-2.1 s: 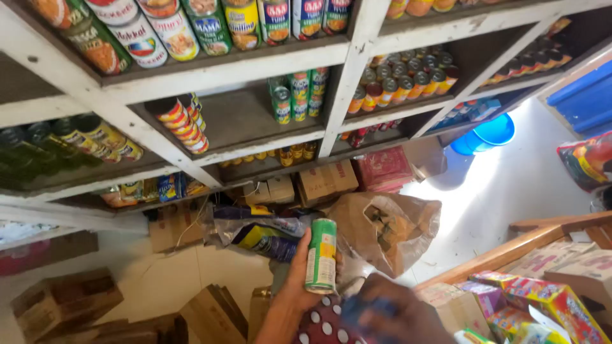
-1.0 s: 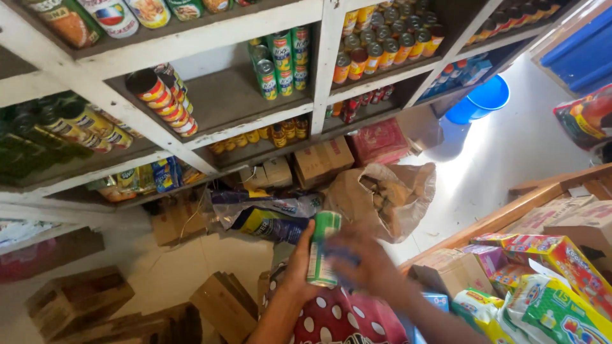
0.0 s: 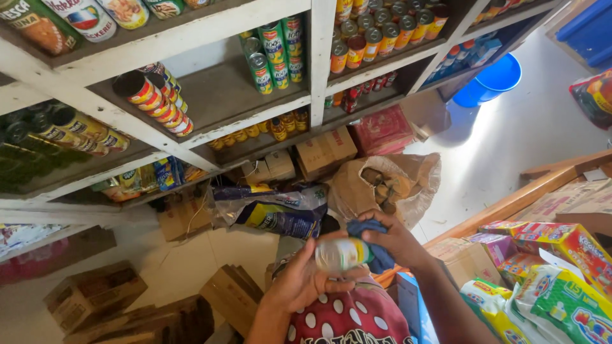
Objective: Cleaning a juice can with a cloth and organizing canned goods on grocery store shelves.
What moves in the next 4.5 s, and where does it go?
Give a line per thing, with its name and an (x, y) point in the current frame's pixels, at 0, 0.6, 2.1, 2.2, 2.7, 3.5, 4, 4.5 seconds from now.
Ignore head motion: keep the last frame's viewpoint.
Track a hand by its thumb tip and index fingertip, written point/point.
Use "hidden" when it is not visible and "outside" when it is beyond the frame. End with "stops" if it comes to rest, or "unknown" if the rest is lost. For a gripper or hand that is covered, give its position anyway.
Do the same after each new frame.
green pineapple juice can: (341, 254) (336, 264) (325, 253) (322, 257) (326, 249) (334, 263) (337, 257) (334, 266)
blue cloth: (373, 243) (358, 234) (330, 283) (333, 266) (359, 217) (347, 240) (338, 285) (352, 254)
left hand: (309, 239)/(344, 233) (329, 251)/(342, 250) (313, 235)/(339, 241) (311, 236)/(334, 238) (308, 231)/(334, 230) (322, 241)/(343, 242) (321, 239)/(340, 233) (324, 243)/(342, 256)
right hand: (365, 236)/(358, 225) (350, 238)/(352, 222) (325, 299)/(315, 286) (330, 277)/(321, 258) (353, 217)/(351, 205) (345, 245)/(341, 232) (332, 294)/(329, 280) (345, 258)/(345, 239)

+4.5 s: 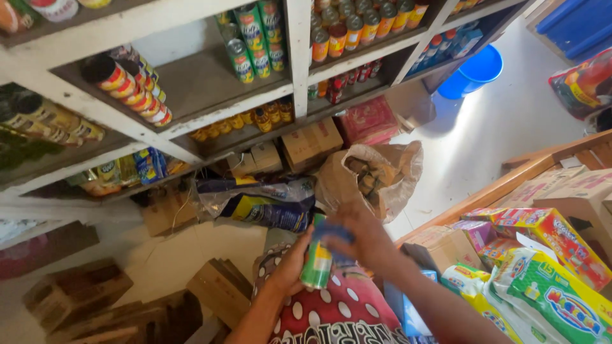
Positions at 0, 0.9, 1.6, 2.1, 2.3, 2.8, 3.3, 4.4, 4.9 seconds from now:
green pineapple juice can: (318, 252) (315, 249) (305, 244) (303, 238) (317, 257) (327, 251) (312, 242) (314, 239) (321, 245)
blue cloth: (335, 239) (344, 216) (362, 224) (349, 232) (357, 222) (366, 219) (321, 248) (319, 301) (335, 266)
left hand: (309, 230)/(326, 243) (308, 243)/(313, 225) (298, 229)/(309, 217) (292, 224)/(309, 224) (312, 245)/(327, 239) (325, 235)/(335, 241) (304, 227)/(319, 231) (299, 217)/(324, 222) (304, 223)/(327, 224)
right hand: (328, 243)/(328, 224) (360, 216)/(351, 212) (359, 222)/(362, 219) (378, 208)/(359, 212) (377, 209)/(361, 217) (394, 201)/(370, 199) (315, 258)/(319, 252) (316, 312)/(316, 301) (325, 274)/(332, 264)

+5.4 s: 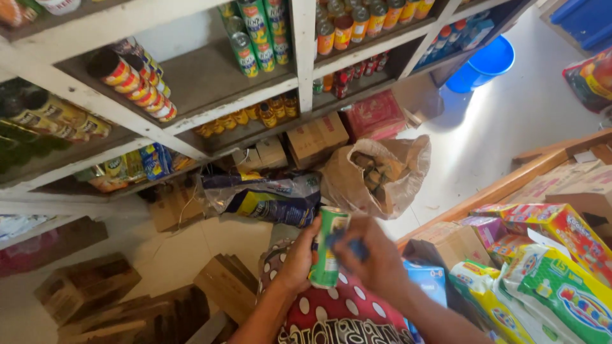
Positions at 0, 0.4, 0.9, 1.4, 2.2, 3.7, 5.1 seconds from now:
green pineapple juice can: (329, 247) (318, 245) (316, 250) (326, 250) (317, 247) stops
blue cloth: (350, 247) (332, 266) (338, 260) (341, 243) (330, 257) (351, 222) (341, 229)
left hand: (316, 222)/(336, 229) (300, 222)/(321, 216) (310, 232)/(322, 225) (314, 223)/(333, 238) (306, 221)/(322, 232) (314, 219)/(333, 232) (309, 219)/(326, 225)
right hand: (338, 251)/(346, 241) (325, 275)/(331, 262) (328, 264)/(331, 249) (331, 246)/(329, 235) (325, 279)/(324, 271) (343, 228)/(348, 211) (331, 236)/(334, 219)

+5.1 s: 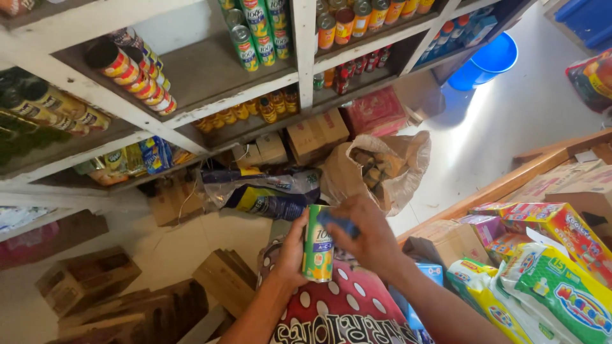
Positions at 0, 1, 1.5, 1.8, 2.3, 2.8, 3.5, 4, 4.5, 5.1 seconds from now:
green pineapple juice can: (318, 243) (319, 237) (326, 236) (327, 239) (336, 250) (332, 239) (329, 240) stops
blue cloth: (338, 224) (342, 231) (330, 253) (347, 220) (358, 210) (348, 209) (323, 272) (325, 269) (320, 277) (325, 258)
left hand: (306, 214)/(324, 219) (305, 208)/(325, 219) (315, 211)/(335, 220) (306, 209)/(340, 221) (330, 224)/(348, 233) (320, 216)/(340, 224) (315, 222)/(329, 219) (305, 211)/(329, 218) (310, 213)/(331, 221) (315, 213)/(333, 221)
right hand: (328, 230)/(331, 214) (334, 238)/(337, 225) (327, 259)/(324, 250) (340, 227)/(345, 216) (350, 211)/(354, 202) (344, 211)/(348, 202) (321, 283)/(320, 272) (322, 276)/(315, 266) (319, 285)/(312, 275) (324, 262)/(316, 251)

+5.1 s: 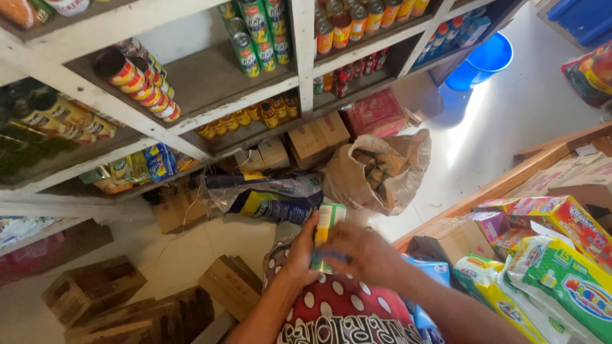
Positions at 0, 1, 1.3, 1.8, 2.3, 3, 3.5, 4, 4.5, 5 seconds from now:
green pineapple juice can: (328, 237) (319, 235) (325, 245) (330, 251) (336, 256) (324, 249) (323, 248) (322, 249) (316, 248) (316, 247)
blue cloth: (328, 258) (329, 268) (372, 203) (360, 222) (360, 220) (328, 279) (328, 280) (326, 280) (327, 280) (322, 286)
left hand: (317, 214)/(334, 223) (306, 213)/(328, 218) (315, 220)/(331, 223) (319, 217)/(339, 230) (323, 222)/(346, 234) (315, 220)/(331, 232) (312, 220)/(326, 231) (311, 219)/(327, 228) (306, 220)/(322, 230) (299, 219)/(321, 231)
right hand: (327, 261)/(318, 251) (326, 276)/(320, 263) (363, 201)/(366, 189) (350, 226)/(351, 214) (352, 224)/(353, 212) (323, 286)/(321, 273) (321, 288)/(318, 276) (321, 287)/(318, 275) (321, 287)/(317, 273) (316, 295)/(314, 282)

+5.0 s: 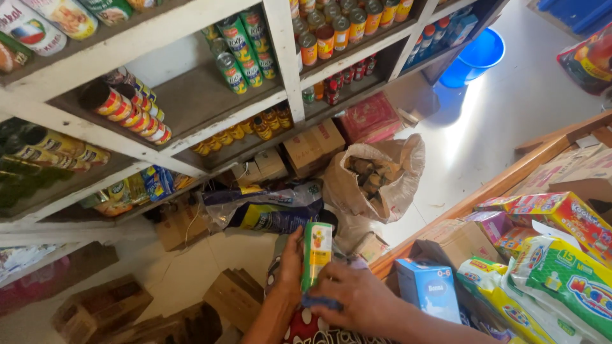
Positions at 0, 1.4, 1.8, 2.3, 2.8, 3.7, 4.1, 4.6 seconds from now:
green pineapple juice can: (317, 258) (320, 256) (332, 268) (329, 259) (327, 262) (328, 250) (330, 257) (330, 258)
blue cloth: (321, 300) (335, 255) (349, 238) (349, 223) (352, 236) (342, 272) (342, 280) (340, 268)
left hand: (299, 231)/(321, 241) (301, 227)/(322, 236) (317, 232)/(339, 240) (312, 225)/(332, 238) (313, 232)/(331, 228) (311, 223)/(335, 234) (316, 229)/(331, 238) (313, 228)/(331, 232)
right hand: (315, 310)/(313, 296) (327, 260)/(326, 248) (339, 236)/(339, 226) (340, 225)/(341, 216) (341, 240)/(344, 229) (334, 279)/(333, 270) (335, 286)/(330, 278) (328, 273)/(330, 264)

